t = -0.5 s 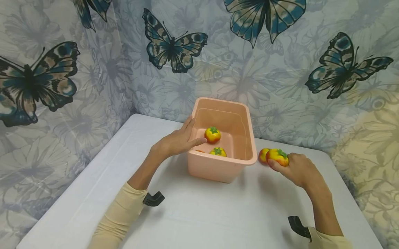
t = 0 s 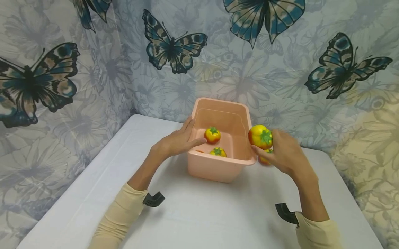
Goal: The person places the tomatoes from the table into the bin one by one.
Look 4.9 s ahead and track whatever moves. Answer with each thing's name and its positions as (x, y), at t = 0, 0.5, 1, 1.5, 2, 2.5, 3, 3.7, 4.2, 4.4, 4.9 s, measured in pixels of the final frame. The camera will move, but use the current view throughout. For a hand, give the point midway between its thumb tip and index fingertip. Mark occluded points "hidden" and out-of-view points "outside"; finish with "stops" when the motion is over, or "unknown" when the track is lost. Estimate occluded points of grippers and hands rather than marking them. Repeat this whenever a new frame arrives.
yellow-red tomato with green stem: (260, 137) (226, 138) hidden hidden hidden hidden hidden hidden hidden hidden hidden
yellow-red tomato with green stem: (266, 158) (266, 158) (266, 158) (266, 158) (266, 158) (266, 158) (268, 156) (271, 153) (278, 139) (272, 132) (236, 140)
right hand: (267, 143) (238, 131) (240, 130) (259, 131) (271, 134) (275, 147) (275, 156) (277, 153) (281, 139) (277, 133) (248, 126)

